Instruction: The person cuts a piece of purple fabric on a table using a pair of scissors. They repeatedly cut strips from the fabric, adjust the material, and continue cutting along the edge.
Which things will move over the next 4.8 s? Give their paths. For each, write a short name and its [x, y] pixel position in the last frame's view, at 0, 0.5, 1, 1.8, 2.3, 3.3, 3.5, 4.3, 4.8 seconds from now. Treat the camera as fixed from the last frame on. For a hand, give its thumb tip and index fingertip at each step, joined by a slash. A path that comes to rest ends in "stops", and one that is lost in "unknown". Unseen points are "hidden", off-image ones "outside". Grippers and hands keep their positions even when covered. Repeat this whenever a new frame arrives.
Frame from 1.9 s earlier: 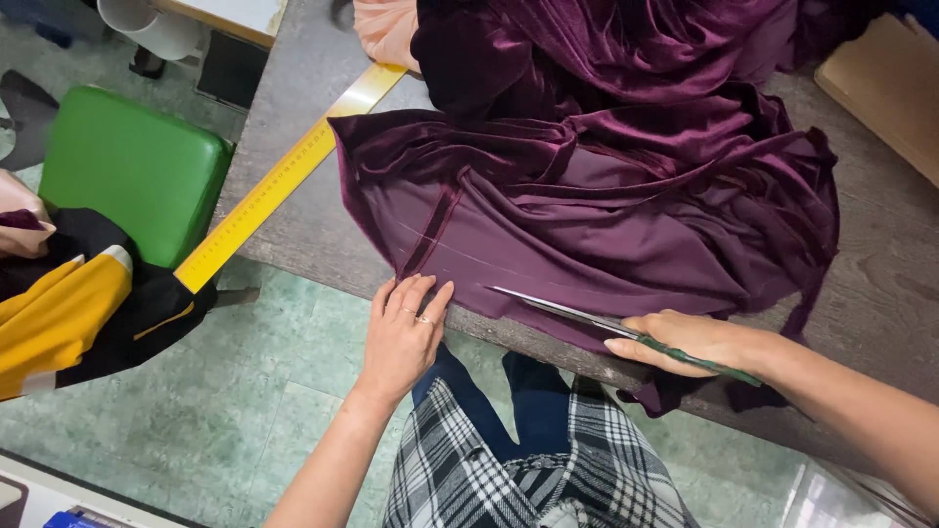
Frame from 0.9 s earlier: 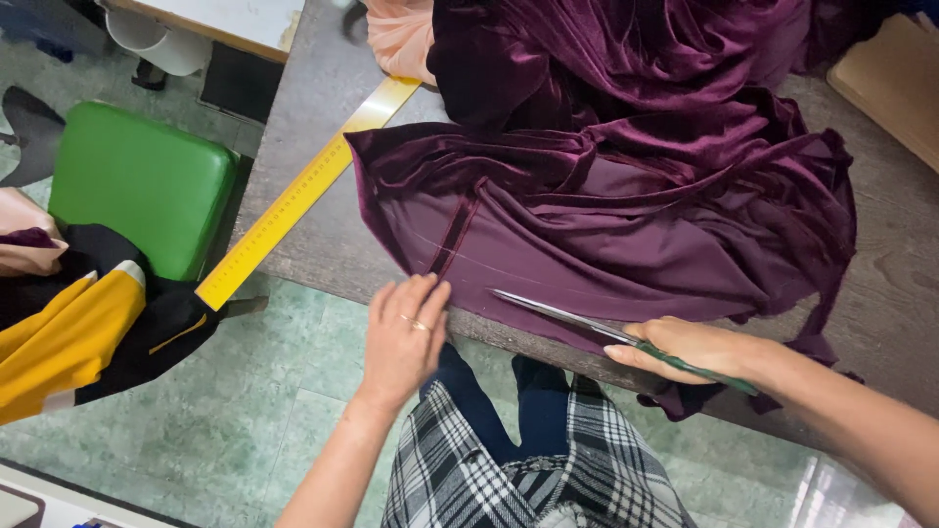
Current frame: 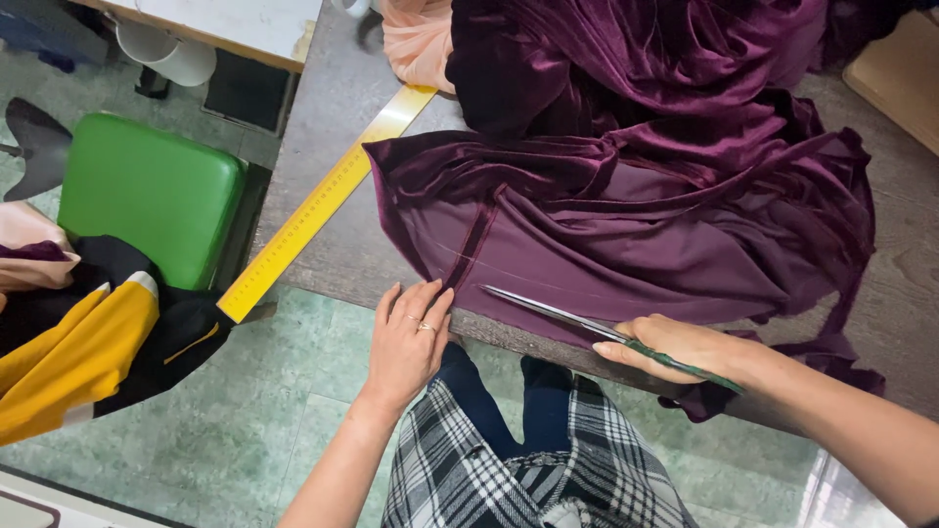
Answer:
green-handled tailor's scissors: [616, 336] [585, 328] [572, 326] [611, 336] [767, 281] [929, 272] [792, 283] [649, 362] [629, 274]
purple velvet fabric: [631, 176] [632, 172] [629, 173] [634, 166] [677, 158] [694, 146] [688, 141] [655, 151] [659, 152]
left hand: [447, 314]/[452, 290] [427, 301]/[430, 278] [424, 300]/[428, 277] [447, 304]/[447, 282] [568, 313]/[569, 292] [402, 59]/[411, 47] [327, 95]/[335, 85] [334, 216]/[350, 214] [443, 233]/[447, 200]
right hand: [601, 348]/[636, 364] [568, 342]/[602, 355] [553, 336]/[588, 350] [659, 357]/[638, 339] [768, 319]/[788, 299] [895, 307]/[928, 292] [779, 314]/[795, 293] [653, 383]/[659, 359] [631, 300]/[638, 269]

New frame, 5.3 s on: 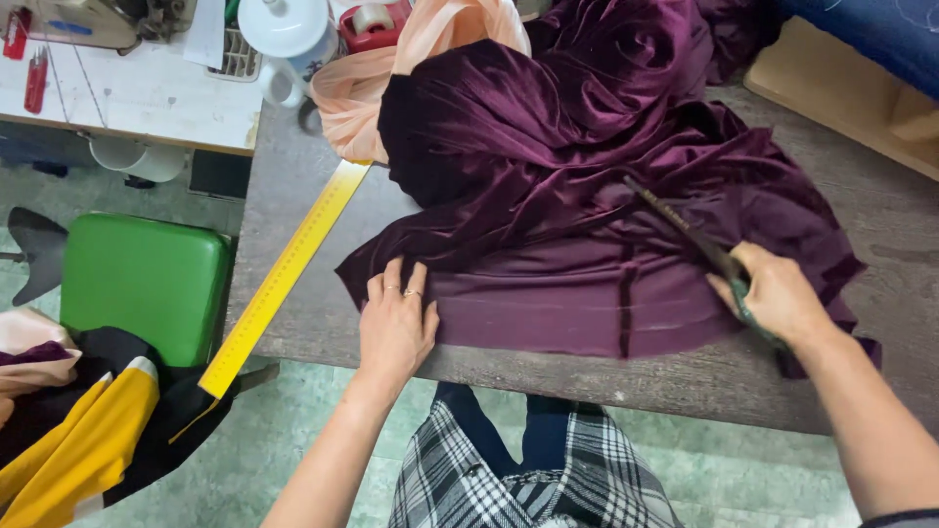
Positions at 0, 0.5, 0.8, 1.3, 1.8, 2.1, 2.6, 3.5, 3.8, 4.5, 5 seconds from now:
green-handled tailor's scissors: [712, 257] [751, 306] [794, 342] [850, 335] [791, 342] [768, 346] [741, 348] [709, 348] [707, 350] [683, 350] [648, 351]
purple velvet fabric: [594, 183] [607, 188] [611, 189] [613, 188] [617, 190] [619, 193] [616, 195] [611, 195] [610, 194] [604, 197] [599, 196]
left hand: [434, 304]/[420, 263] [443, 330]/[453, 295] [542, 374]/[558, 341] [622, 382]/[646, 355] [618, 389]/[641, 360] [575, 391]/[590, 366] [570, 394]/[586, 367] [564, 394]/[582, 367] [523, 384]/[531, 353] [498, 381]/[506, 355] [495, 379]/[501, 353]
right hand: [713, 282]/[731, 277] [745, 329]/[762, 318] [798, 367]/[829, 360] [853, 359]/[879, 354] [796, 368]/[811, 362] [768, 371]/[793, 365] [738, 370]/[763, 362] [703, 368]/[735, 364] [698, 365]/[730, 369] [675, 364]/[709, 367] [638, 365]/[672, 369]

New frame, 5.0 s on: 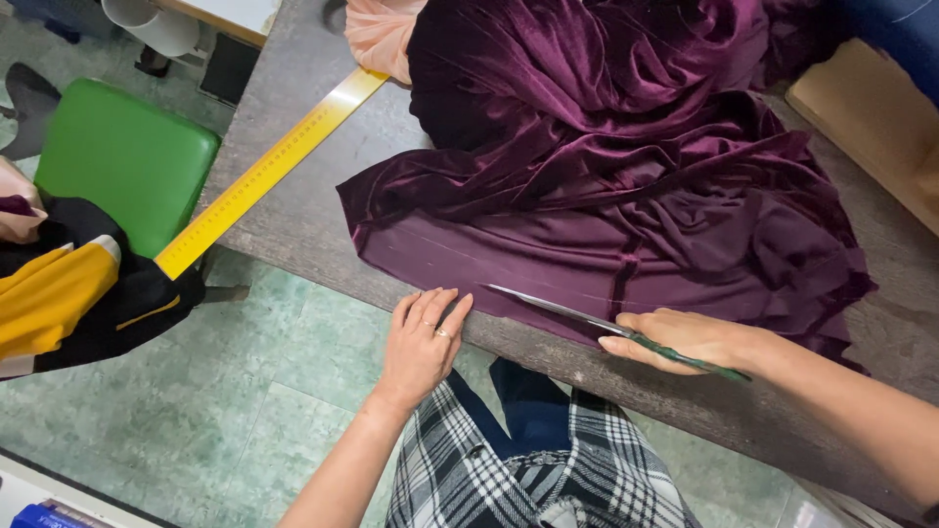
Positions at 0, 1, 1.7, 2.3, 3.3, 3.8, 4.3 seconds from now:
green-handled tailor's scissors: [619, 330] [588, 319] [555, 310] [539, 308] [506, 297] [520, 298] [655, 305]
purple velvet fabric: [612, 158] [601, 152] [593, 146] [590, 145] [585, 143] [599, 146] [662, 151]
left hand: [458, 324]/[471, 297] [395, 304]/[408, 272] [393, 300]/[404, 271] [364, 288]/[372, 261] [363, 284]/[370, 259] [441, 287]/[436, 283] [596, 267]/[590, 258]
right hand: [605, 341]/[638, 354] [572, 330]/[607, 343] [535, 319]/[574, 336] [519, 317]/[556, 335] [483, 305]/[523, 327] [511, 332]/[528, 320] [616, 339]/[631, 338]

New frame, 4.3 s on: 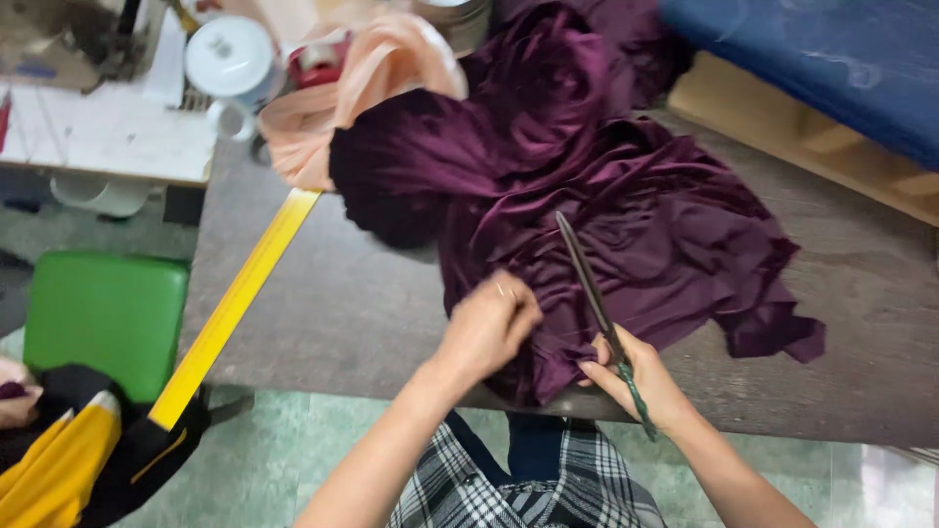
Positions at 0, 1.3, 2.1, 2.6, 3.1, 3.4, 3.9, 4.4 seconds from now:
green-handled tailor's scissors: [606, 326] [684, 329] [665, 337] [636, 255] [647, 275] [669, 396] [632, 281] [639, 329]
purple velvet fabric: [565, 198] [527, 215] [523, 223] [517, 211] [519, 197] [523, 203] [526, 199] [515, 193]
left hand: [539, 313]/[531, 307] [244, 299]/[238, 281] [399, 389]/[397, 379] [415, 284]/[406, 269] [442, 342]/[452, 308] [476, 423]/[443, 419] [454, 302]/[443, 283] [401, 267]/[391, 255]
right hand: [582, 366]/[595, 362] [678, 355]/[693, 350] [663, 367]/[683, 363] [641, 279]/[653, 265] [666, 301]/[670, 285] [667, 410]/[683, 397] [643, 304]/[637, 282] [651, 342]/[650, 330]

